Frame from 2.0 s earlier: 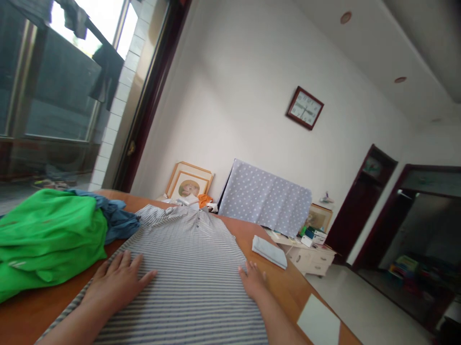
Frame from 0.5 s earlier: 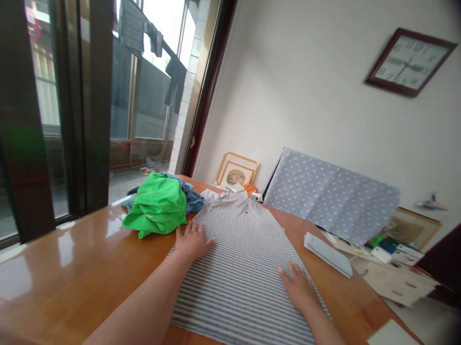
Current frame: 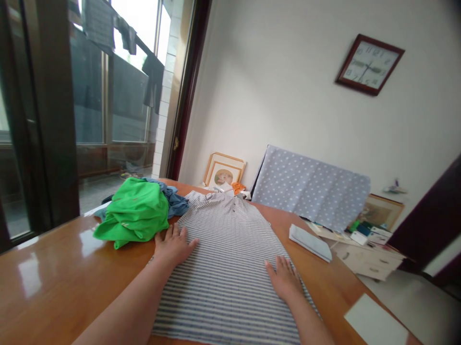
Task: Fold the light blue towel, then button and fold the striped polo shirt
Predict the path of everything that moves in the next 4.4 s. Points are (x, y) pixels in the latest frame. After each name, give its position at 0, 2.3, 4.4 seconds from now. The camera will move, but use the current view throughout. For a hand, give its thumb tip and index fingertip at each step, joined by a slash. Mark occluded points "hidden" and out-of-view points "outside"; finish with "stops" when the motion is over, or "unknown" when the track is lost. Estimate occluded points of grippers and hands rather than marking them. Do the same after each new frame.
striped polo shirt: (228, 261) (227, 257) (239, 311)

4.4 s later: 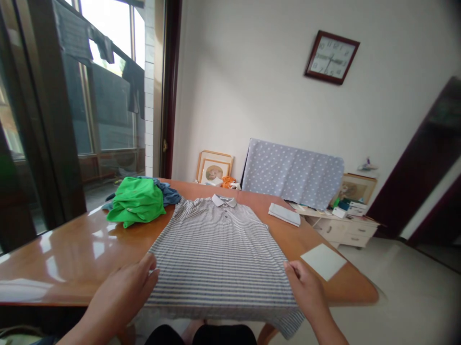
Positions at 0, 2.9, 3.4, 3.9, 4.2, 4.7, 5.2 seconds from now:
striped polo shirt: (218, 254) (216, 243) (216, 247) (215, 252) stops
left hand: (155, 273)/(150, 276) (183, 205)/(176, 207) (165, 206)/(163, 205) (157, 207)/(154, 204) (160, 212)/(163, 208) (156, 216)/(159, 217) (182, 217)/(183, 219)

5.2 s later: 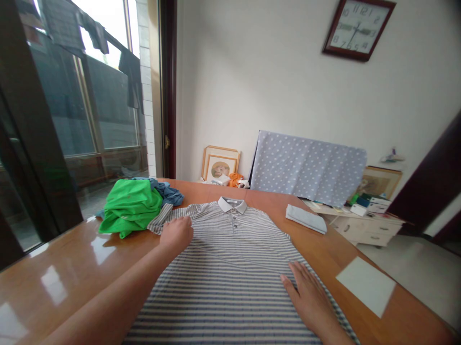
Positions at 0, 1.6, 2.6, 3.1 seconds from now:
left hand: (187, 228)/(188, 229) (220, 237)/(214, 235) stops

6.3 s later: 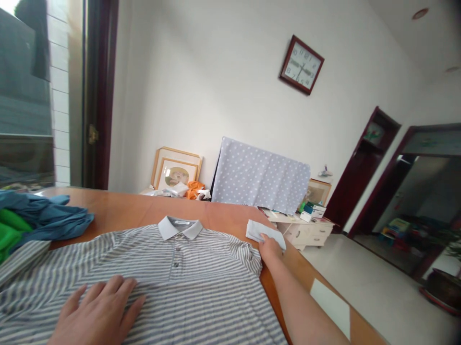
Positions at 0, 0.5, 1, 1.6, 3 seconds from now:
striped polo shirt: (166, 302) (166, 302) (166, 302) (166, 328) (168, 330)
right hand: (261, 242)/(261, 235) (264, 237)/(265, 232) (257, 245)/(260, 252) (246, 257)/(245, 266) (260, 252)/(257, 252)

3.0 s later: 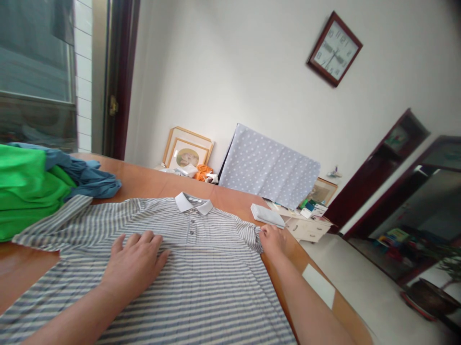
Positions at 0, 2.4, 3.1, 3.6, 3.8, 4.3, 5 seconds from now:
striped polo shirt: (181, 281) (182, 278) (181, 272) (183, 273) (183, 274) (184, 270) (185, 266)
right hand: (263, 234)/(260, 235) (263, 228)/(265, 231) (232, 217)/(235, 215) (230, 208)/(233, 206) (223, 213)/(223, 214) (206, 207)/(206, 205) (187, 206)/(191, 208)

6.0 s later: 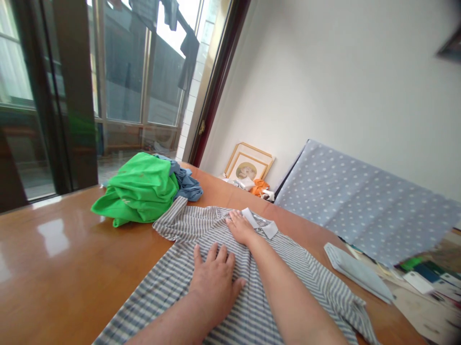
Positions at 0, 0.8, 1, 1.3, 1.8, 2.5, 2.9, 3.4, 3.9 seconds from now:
striped polo shirt: (246, 292) (243, 289) (245, 287) (244, 290) (241, 310) stops
left hand: (245, 278)/(235, 257) (248, 278)/(236, 256) (249, 276)/(237, 256) (248, 278)/(237, 256) (233, 260)/(227, 246) (231, 262)/(221, 241) (231, 262)/(220, 240) (231, 265)/(220, 242) (212, 270)/(204, 242)
right hand: (227, 220)/(229, 213) (212, 205)/(213, 208) (212, 201)/(213, 205) (223, 196)/(221, 198) (270, 237)/(265, 236) unknown

